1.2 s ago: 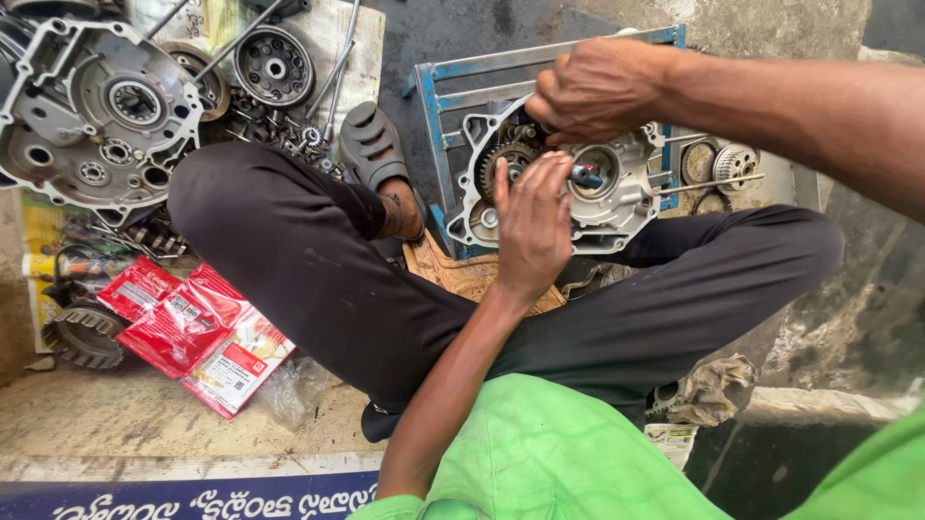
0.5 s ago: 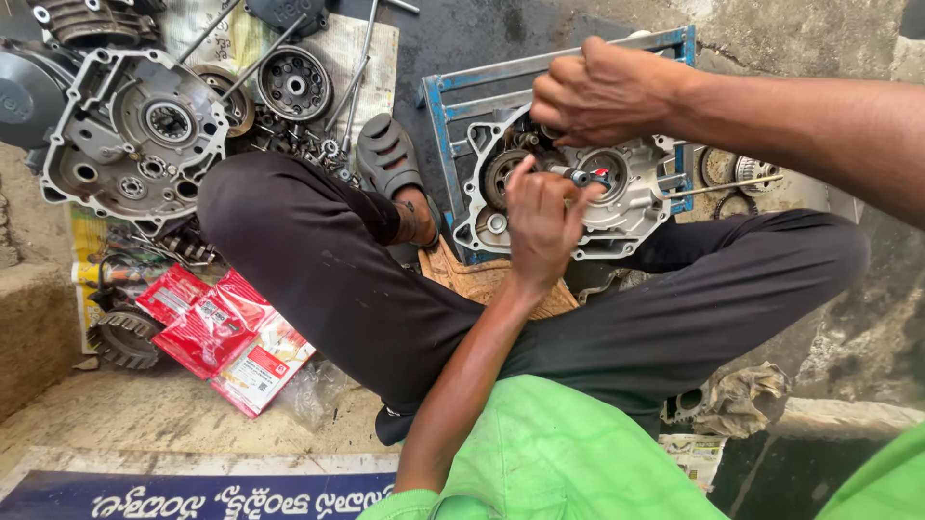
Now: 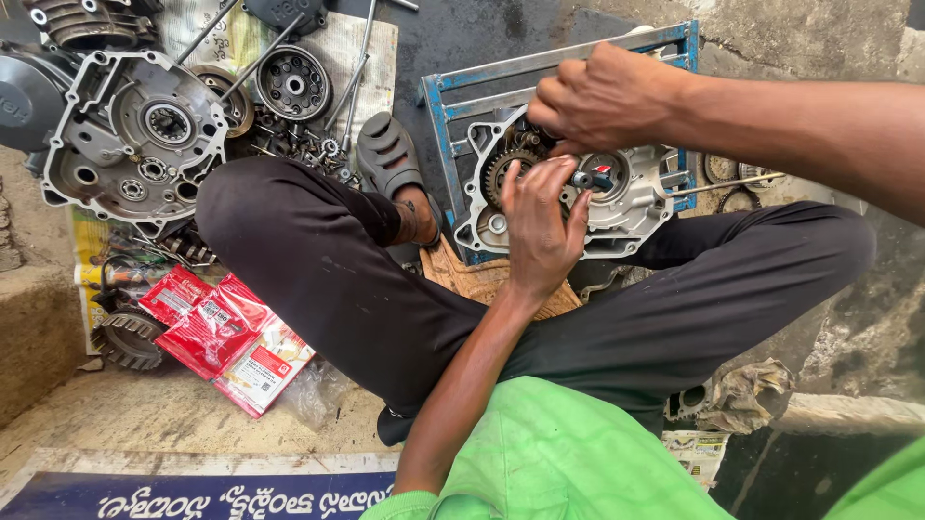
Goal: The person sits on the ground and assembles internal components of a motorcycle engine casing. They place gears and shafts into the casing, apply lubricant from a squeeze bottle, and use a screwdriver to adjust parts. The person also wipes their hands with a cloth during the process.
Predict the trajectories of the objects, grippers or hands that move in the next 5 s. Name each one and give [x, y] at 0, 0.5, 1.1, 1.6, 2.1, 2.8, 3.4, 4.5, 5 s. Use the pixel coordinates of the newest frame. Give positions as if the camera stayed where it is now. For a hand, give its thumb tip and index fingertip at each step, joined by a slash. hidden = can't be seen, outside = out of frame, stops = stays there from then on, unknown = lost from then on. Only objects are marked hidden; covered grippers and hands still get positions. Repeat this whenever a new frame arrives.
left hand: [592, 194]/[572, 164] [632, 230]/[625, 216] [590, 202]/[573, 171] [615, 243]/[614, 234] [591, 210]/[564, 190] [610, 196]/[570, 172] [582, 191]/[582, 165] [591, 196]/[573, 170] [514, 114]/[458, 89]
right hand: [559, 153]/[568, 97] [565, 130]/[557, 112] [574, 133]/[552, 97] [563, 145]/[552, 107] [567, 130]/[551, 115] [571, 136]/[568, 100] [575, 131]/[565, 101] [554, 145]/[572, 101] [557, 132]/[567, 101]

